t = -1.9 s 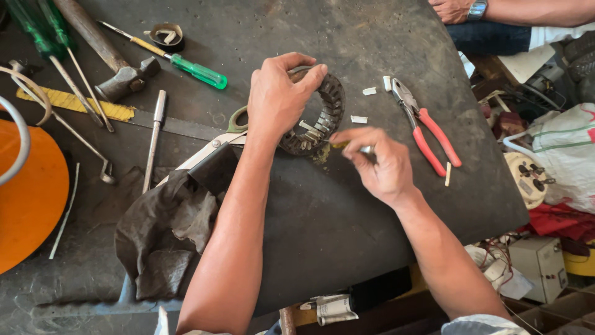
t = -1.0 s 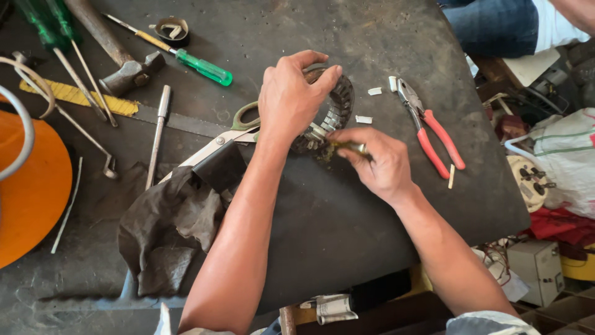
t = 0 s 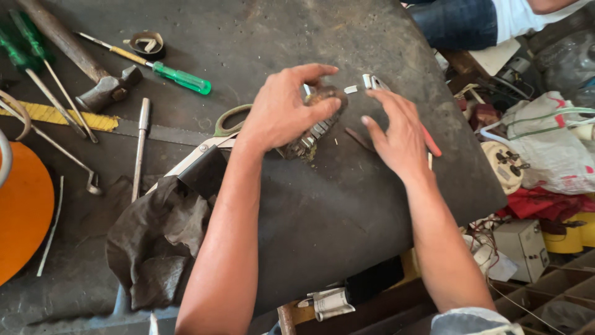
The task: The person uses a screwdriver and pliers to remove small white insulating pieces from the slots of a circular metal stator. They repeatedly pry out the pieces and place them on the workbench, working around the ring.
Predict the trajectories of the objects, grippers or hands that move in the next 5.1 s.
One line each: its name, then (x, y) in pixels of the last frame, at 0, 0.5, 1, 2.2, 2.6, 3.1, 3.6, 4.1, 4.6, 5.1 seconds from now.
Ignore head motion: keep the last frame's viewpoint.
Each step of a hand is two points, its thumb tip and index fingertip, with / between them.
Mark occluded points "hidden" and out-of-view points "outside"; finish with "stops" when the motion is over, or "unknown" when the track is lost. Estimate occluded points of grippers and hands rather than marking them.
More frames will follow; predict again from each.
circular slotted metal stator: (305, 121) (308, 122) (311, 123) (309, 117) (307, 119) (309, 121) (287, 113) (289, 115) (285, 116) (279, 118)
small yellow screwdriver: hidden hidden hidden hidden hidden hidden (322, 120) (325, 120) (371, 94) (342, 134)
red-handled pliers: (400, 114) (407, 129) (367, 160) (362, 161) (350, 148) (342, 144) (383, 151) (396, 151) stops
left hand: (334, 103)/(330, 71) (341, 99)/(333, 71) (343, 102)/(337, 77) (334, 93)/(321, 71) (330, 89)/(319, 69) (341, 98)/(329, 72) (299, 76)/(288, 67) (302, 84)/(287, 75) (300, 83)/(283, 72) (292, 85)/(273, 75)
right hand: (367, 122)/(372, 93) (409, 149)/(421, 136) (393, 193)/(380, 161) (364, 182)/(357, 181) (372, 181)/(363, 151) (352, 163)/(359, 154) (402, 177)/(398, 161) (329, 128)/(324, 101) (373, 96)/(378, 88) (336, 143)/(344, 131)

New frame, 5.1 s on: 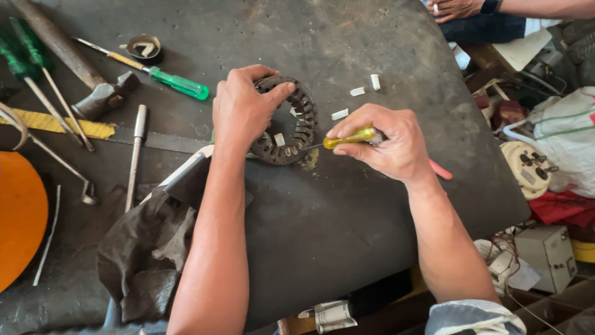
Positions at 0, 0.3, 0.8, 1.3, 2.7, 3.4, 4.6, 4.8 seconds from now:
circular slotted metal stator: (279, 121) (280, 120) (281, 121) (285, 120) (289, 121) (305, 138) stops
small yellow screwdriver: (342, 140) (334, 150) (317, 159) (319, 144) (372, 128) (345, 155) stops
red-handled pliers: (404, 156) (404, 156) (404, 156) (404, 156) (404, 156) (404, 156) (444, 147) (401, 172)
left hand: (291, 87)/(272, 76) (290, 87)/(273, 76) (294, 88)/(276, 74) (302, 90)/(285, 70) (306, 91)/(286, 63) (338, 117)/(331, 85) (351, 104)/(327, 80) (354, 106)/(329, 81)
right hand: (336, 149)/(344, 136) (336, 157)/(338, 152) (309, 164)/(309, 150) (310, 151)/(315, 134) (364, 118)/(373, 94) (365, 131)/(371, 100) (436, 182)/(429, 127) (409, 203)/(391, 162)

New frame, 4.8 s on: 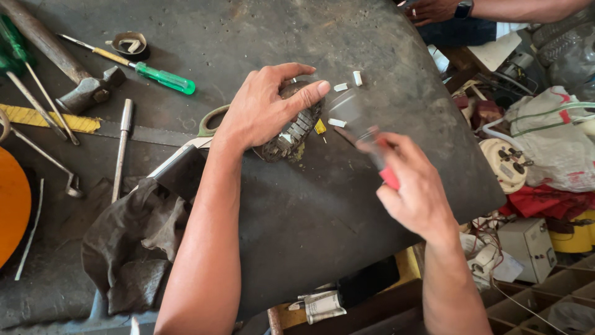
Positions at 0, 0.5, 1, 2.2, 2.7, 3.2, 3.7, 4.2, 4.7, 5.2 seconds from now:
circular slotted metal stator: (286, 121) (295, 127) (293, 126) (274, 114) (272, 118) (270, 116) (272, 115) (272, 116) (271, 117) (277, 118)
small yellow screwdriver: (320, 125) (320, 125) (320, 125) (320, 125) (320, 125) (320, 125) (338, 131) (319, 170) (312, 173) (298, 165)
red-handled pliers: (374, 149) (343, 167) (344, 171) (378, 147) (389, 134) (399, 145) stops
small white insulating piece: hidden hidden (294, 140) (332, 117) (356, 97) stops
left hand: (329, 89)/(308, 71) (342, 115)/(324, 81) (331, 110)/(317, 72) (295, 87)/(275, 76) (292, 93)/(260, 85) (284, 100)/(258, 74) (275, 99)/(254, 71) (271, 99)/(253, 71) (272, 99)/(255, 73) (279, 98)/(265, 70)
right hand: (386, 185)/(367, 146) (363, 196)/(355, 171) (366, 196)/(360, 188) (400, 175)/(393, 168) (378, 152)/(387, 128) (333, 134)/(324, 113) (338, 133)/(349, 127) (319, 171)/(327, 164) (311, 174)/(315, 168) (300, 168)/(305, 156)

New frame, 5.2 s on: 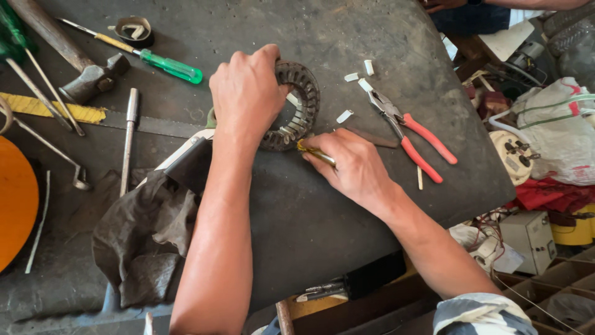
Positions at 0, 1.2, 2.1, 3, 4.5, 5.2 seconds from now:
circular slotted metal stator: (283, 106) (289, 106) (287, 106) (290, 109) (293, 110) (294, 113)
small yellow screwdriver: (314, 153) (316, 143) (315, 150) (388, 108) hidden hidden
red-handled pliers: (409, 132) (409, 132) (409, 132) (409, 132) (429, 133) (375, 166)
small white insulating piece: (365, 85) (365, 85) (365, 85) (365, 85) (401, 69) (471, 140)
left hand: (285, 85)/(271, 56) (290, 82)/(279, 61) (285, 79)/(274, 60) (313, 79)/(285, 72) (318, 74)/(298, 70) (322, 75)/(301, 78)
right hand: (306, 157)/(312, 144) (306, 149)/(312, 135) (304, 157)/(310, 141) (379, 102)/(381, 98) (446, 139)/(435, 138) (378, 209)/(362, 197)

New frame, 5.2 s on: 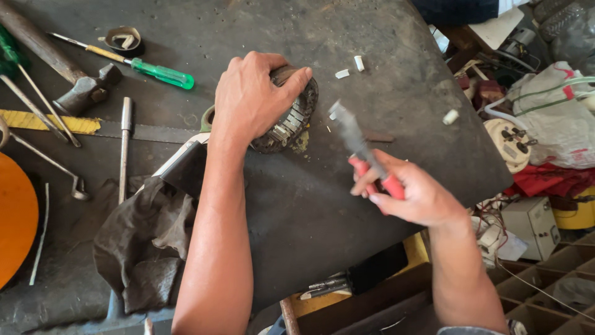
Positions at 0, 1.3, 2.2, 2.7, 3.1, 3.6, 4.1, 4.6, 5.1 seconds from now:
circular slotted metal stator: (284, 109) (296, 114) (291, 112) (291, 113) (299, 115) (283, 109) (288, 111) (318, 135) (303, 162)
red-handled pliers: (366, 156) (343, 158) (342, 153) (332, 153) (345, 157) (330, 147) (397, 126) (387, 125) (387, 125)
small white insulating piece: hidden hidden hidden hidden hidden (290, 115) (361, 95) hidden hidden
left hand: (308, 69)/(289, 74) (338, 94)/(311, 76) (323, 82)/(304, 69) (327, 84)/(310, 71) (339, 99)/(319, 79) (305, 77)/(297, 71) (315, 88)/(299, 70) (313, 161)/(337, 80) (327, 187)/(347, 97)
right hand: (373, 199)/(357, 188) (362, 181)/(353, 175) (351, 176)/(345, 164) (343, 170)/(344, 157) (350, 179)/(344, 170) (337, 168)/(333, 159) (400, 151)/(407, 134) (327, 160)/(344, 114) (336, 178)/(347, 142)

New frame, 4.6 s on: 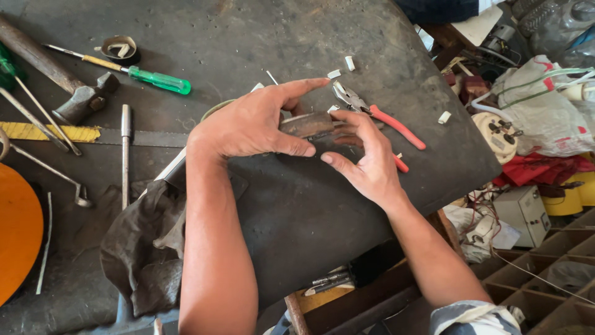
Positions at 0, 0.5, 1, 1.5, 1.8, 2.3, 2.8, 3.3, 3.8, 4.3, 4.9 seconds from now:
circular slotted metal stator: (311, 133) (298, 160) (298, 163) (292, 164) stops
red-handled pliers: (377, 119) (377, 119) (372, 124) (373, 123) (375, 123) (377, 121) (411, 91) (463, 94) (498, 99) (488, 103) (365, 143)
small white insulating piece: hidden hidden hidden hidden hidden (338, 83) (395, 35) (365, 120) stops
left hand: (308, 158)/(327, 79) (322, 181)/(337, 95) (318, 132)/(305, 78) (287, 111)/(286, 92) (280, 101)/(276, 85) (283, 96)/(276, 85) stops
right hand: (322, 157)/(336, 111) (331, 173)/(339, 139) (386, 138)/(381, 122) (389, 165)/(396, 129) (396, 163)/(402, 150) (385, 150)/(396, 138) (462, 127)/(432, 110) (519, 165)/(482, 153) (544, 192)/(522, 158) (533, 205)/(514, 162) (381, 161)/(372, 157)

